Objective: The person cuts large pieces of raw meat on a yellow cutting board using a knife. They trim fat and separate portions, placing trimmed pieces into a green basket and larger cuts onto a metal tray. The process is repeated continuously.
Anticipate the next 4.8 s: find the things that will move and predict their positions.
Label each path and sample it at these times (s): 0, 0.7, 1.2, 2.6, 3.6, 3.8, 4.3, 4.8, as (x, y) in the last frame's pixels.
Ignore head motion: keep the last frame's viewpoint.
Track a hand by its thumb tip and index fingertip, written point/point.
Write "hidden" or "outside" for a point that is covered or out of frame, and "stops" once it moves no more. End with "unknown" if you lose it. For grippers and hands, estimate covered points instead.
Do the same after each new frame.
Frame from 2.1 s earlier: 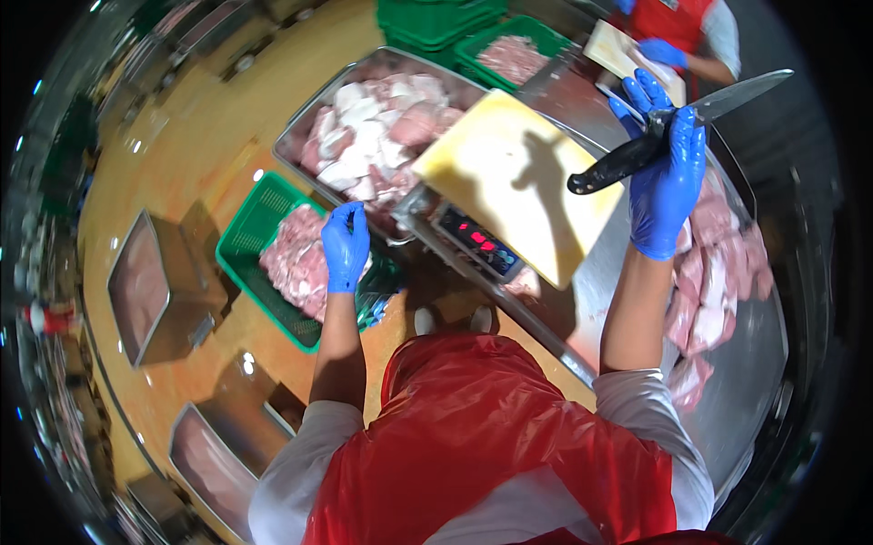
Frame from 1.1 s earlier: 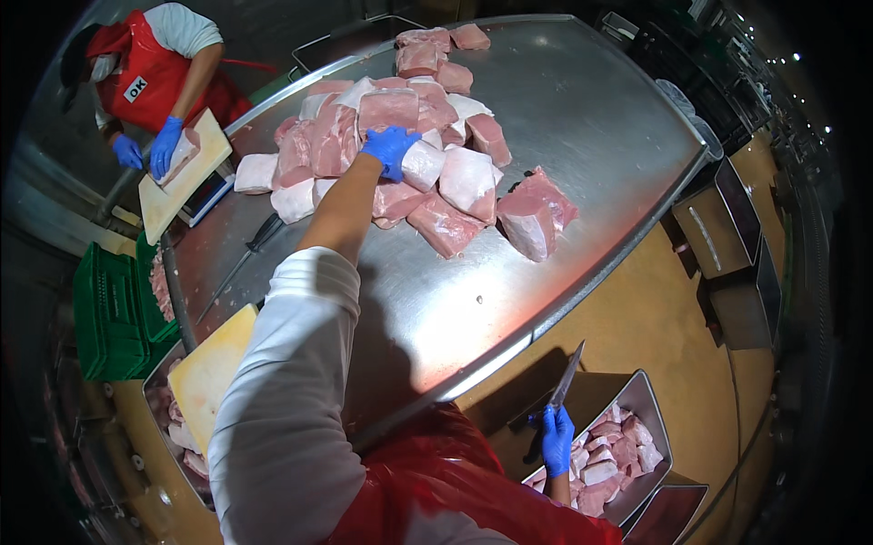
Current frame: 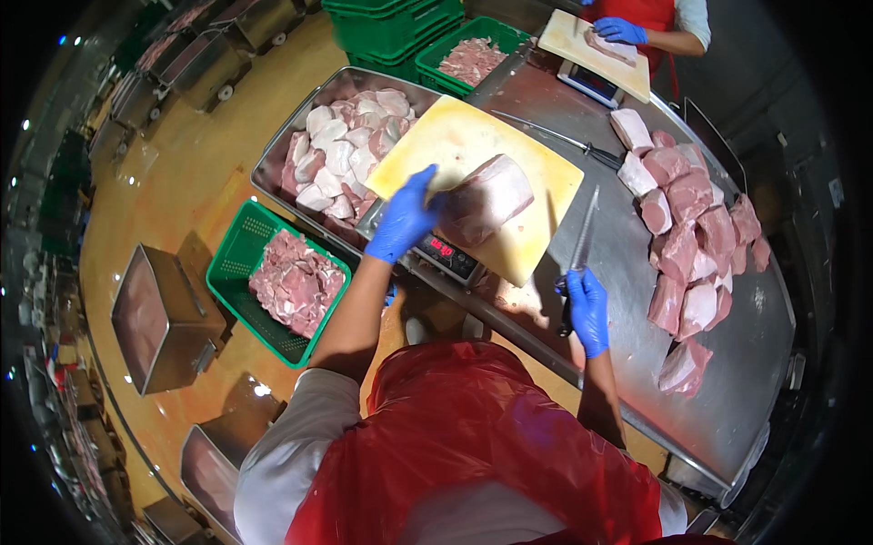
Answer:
black-handled knife: (578, 262) (473, 209) (544, 270) (506, 215) (559, 250) (550, 211) (509, 238) (488, 234)
large pork cut with white fat cap: (487, 199) (474, 183) (480, 191) (476, 191) (477, 192) (477, 187) stops
left hand: (447, 203)/(443, 172) (452, 222)/(447, 217) (425, 235)/(421, 233) (476, 173)/(482, 154) (457, 253)/(456, 239) (494, 240)/(500, 230) (437, 221)/(433, 217) (437, 220)/(431, 218)
right hand: (571, 275)/(563, 280) (485, 230)/(496, 232) (562, 289)/(569, 283) (502, 208)/(499, 219) (577, 262)/(588, 259) (553, 234)/(562, 237) (532, 263)/(535, 257) (498, 251)/(501, 242)

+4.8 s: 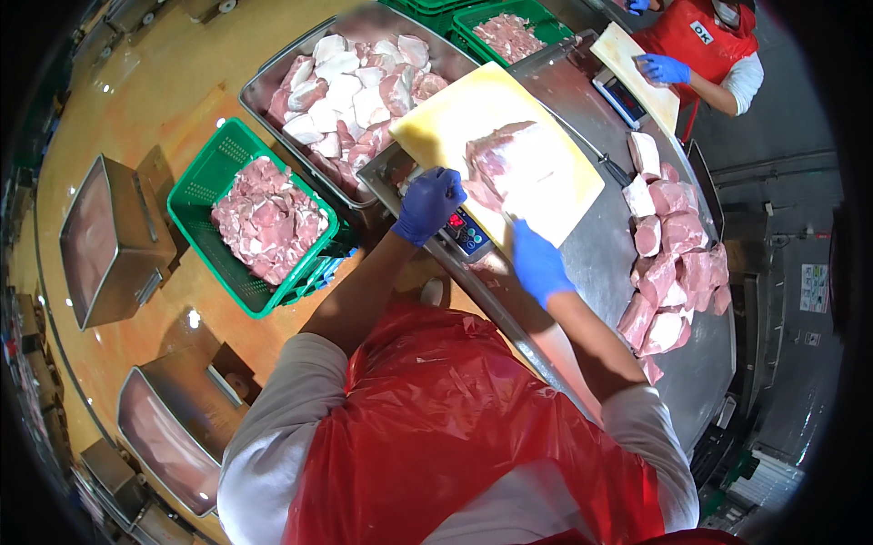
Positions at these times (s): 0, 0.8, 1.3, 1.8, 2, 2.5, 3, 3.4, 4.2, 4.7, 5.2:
black-handled knife: (507, 217) (528, 219) (579, 219) (551, 149) (548, 204) (564, 187) (477, 168) (561, 229) (542, 171) (494, 177) (536, 224)
large pork cut with white fat cap: (509, 161) (511, 163) (511, 163) (517, 160) (499, 155) (502, 150) (496, 147) (498, 149) (503, 148) (509, 162) (506, 161)
left hand: (459, 188)/(454, 185) (483, 225)/(482, 216) (291, 216)/(293, 206) (513, 197)/(507, 147) (451, 114)/(452, 87) (499, 185)/(495, 138) (474, 196)/(467, 196) (439, 193)/(431, 190) (500, 142)/(496, 112) (477, 175)/(463, 178) (462, 194)/(453, 197)
right hand: (515, 237)/(516, 227) (545, 233)/(542, 224) (574, 240)/(574, 242) (548, 150)/(542, 157) (546, 201)/(536, 206) (554, 199)/(545, 210) (494, 196)/(499, 194) (582, 247)/(582, 238) (535, 167)/(522, 173) (504, 202)/(508, 210) (551, 240)/(553, 232)

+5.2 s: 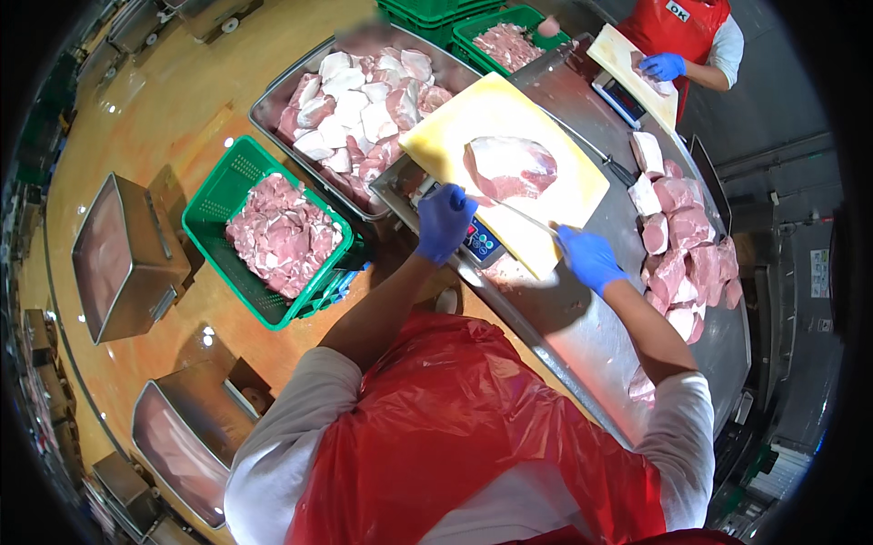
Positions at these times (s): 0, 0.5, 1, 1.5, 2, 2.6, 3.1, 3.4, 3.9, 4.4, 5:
black-handled knife: (543, 226) (496, 179) (501, 274) (483, 162) (551, 215) (566, 148) (485, 178) (557, 249) (512, 208) (589, 241) (515, 201)
left hand: (470, 200)/(461, 204) (362, 189)/(358, 166) (467, 170)/(467, 152) (472, 166)/(463, 168) (323, 193)/(322, 189) (471, 180)/(475, 166) (447, 206)/(444, 207) (454, 193)/(450, 184) (469, 196)/(462, 195) (341, 170)/(343, 152) (523, 135)/(513, 126)
right hand: (559, 241)/(561, 233) (492, 192)/(495, 203) (503, 292)/(512, 295) (477, 182)/(483, 188) (540, 223)/(542, 234) (557, 147)/(549, 156) (502, 205)/(507, 202) (573, 264)/(578, 260) (518, 221)/(521, 218) (583, 245)/(573, 252) (524, 194)/(502, 197)

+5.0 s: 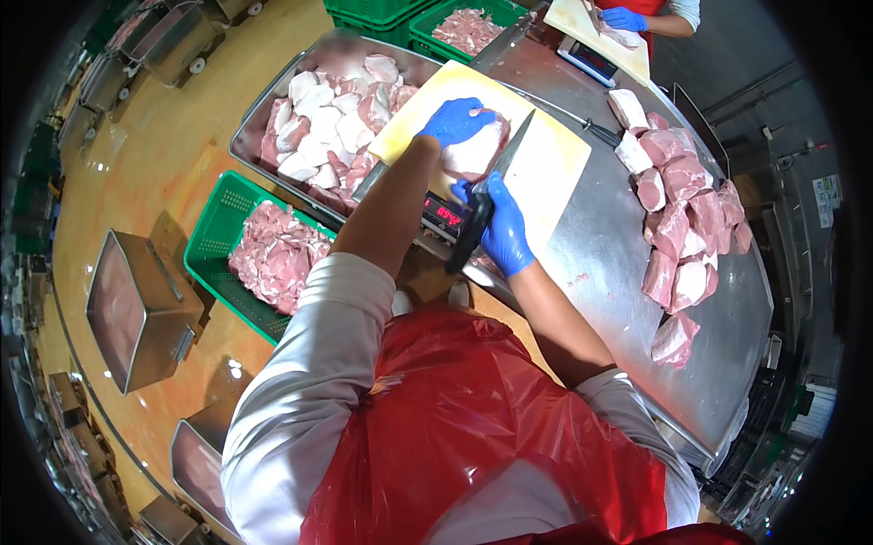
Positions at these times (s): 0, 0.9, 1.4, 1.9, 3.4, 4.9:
black-handled knife: (491, 184) (470, 166) (544, 195) (569, 180) (541, 200) (546, 167)
left hand: (489, 116)/(479, 109) (461, 181)/(456, 177) (437, 189)/(430, 191) (336, 190)/(332, 174) (460, 199)/(454, 191) (420, 176)/(412, 160)
right hand: (499, 176)/(478, 183) (485, 176)/(490, 173) (556, 207)/(558, 198) (561, 177)/(552, 190) (554, 213)/(562, 213) (540, 166)/(531, 176)

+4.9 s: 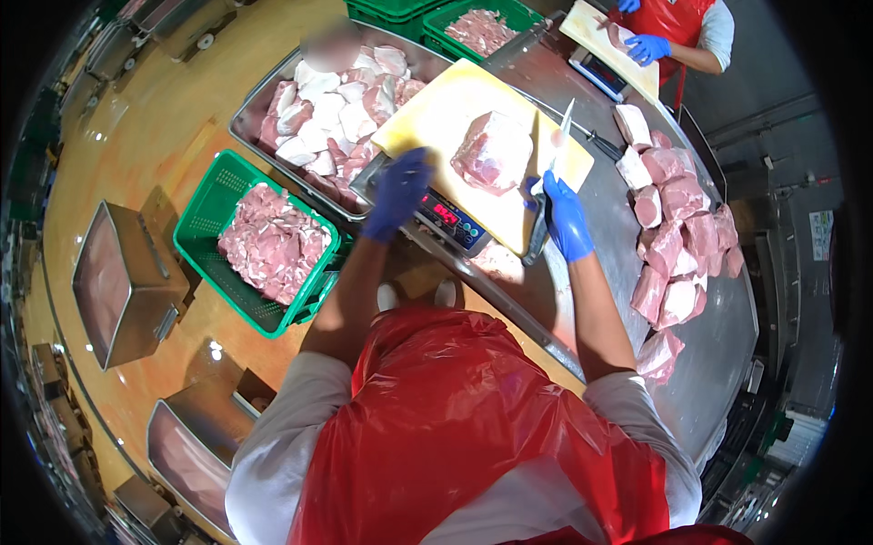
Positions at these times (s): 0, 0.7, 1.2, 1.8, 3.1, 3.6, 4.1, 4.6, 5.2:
black-handled knife: (552, 177) (609, 263) (588, 416) (607, 388) (531, 181) (542, 197) (517, 171) (598, 209) (538, 166)
large pink pork cut with fat: (664, 248) (664, 248) (662, 248) (611, 203) (491, 143) (493, 144) (495, 139) (499, 142) (493, 137)
left hand: (427, 170)/(421, 153) (559, 155)/(567, 145) (647, 266)/(664, 272) (617, 179)/(617, 175) (481, 176)/(475, 163) (466, 180)/(461, 180) (491, 189)/(488, 183) (393, 207)/(392, 200) (483, 112)/(474, 94)
right hand: (547, 175)/(537, 184) (600, 264)/(587, 265) (587, 412)/(575, 411) (604, 385)/(595, 386) (536, 200)/(538, 211) (549, 206)/(552, 203) (527, 185)/(531, 185) (609, 217)/(611, 215) (536, 156)/(524, 161)

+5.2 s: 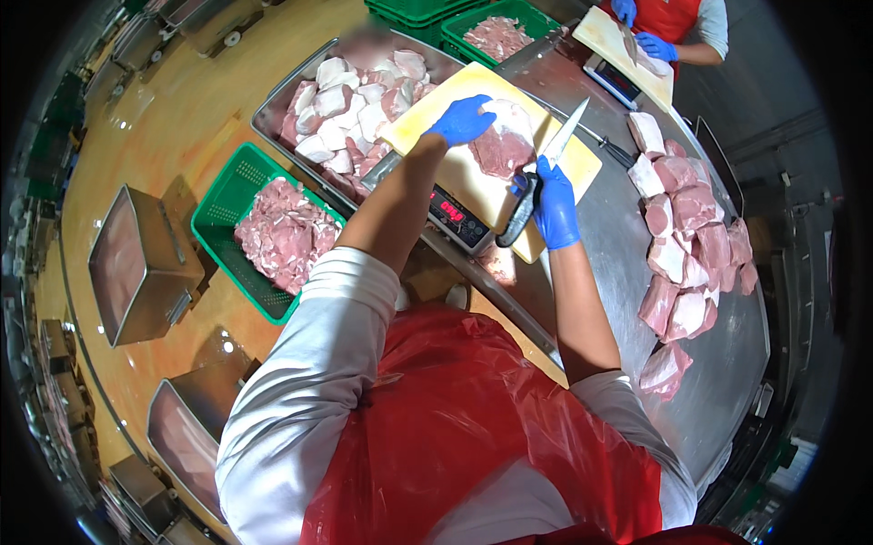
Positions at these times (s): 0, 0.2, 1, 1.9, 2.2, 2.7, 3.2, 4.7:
black-handled knife: (544, 166) (569, 150) (528, 202) (558, 219) (599, 204) (555, 147) (476, 161) (546, 178)
large pink pork cut with fat: (501, 138) (506, 149) (502, 149) (504, 150) (504, 150) (499, 155) (494, 151) (489, 151)
thin pink meat trimming: hidden hidden (478, 177) (448, 181) hidden hidden hidden hidden
left hand: (491, 113)/(484, 95) (477, 153)/(470, 147) (466, 175)/(457, 180) (427, 185)/(421, 183) (332, 191)/(325, 182) (457, 152)/(461, 143) (457, 180)/(453, 173) (451, 146)/(454, 135)
right hand: (542, 156)/(531, 162) (563, 144)/(551, 154) (541, 216)/(548, 216) (569, 227)/(574, 228) (589, 211)/(583, 220) (548, 145)/(537, 152) (477, 185)/(487, 191) (541, 174)/(531, 176)

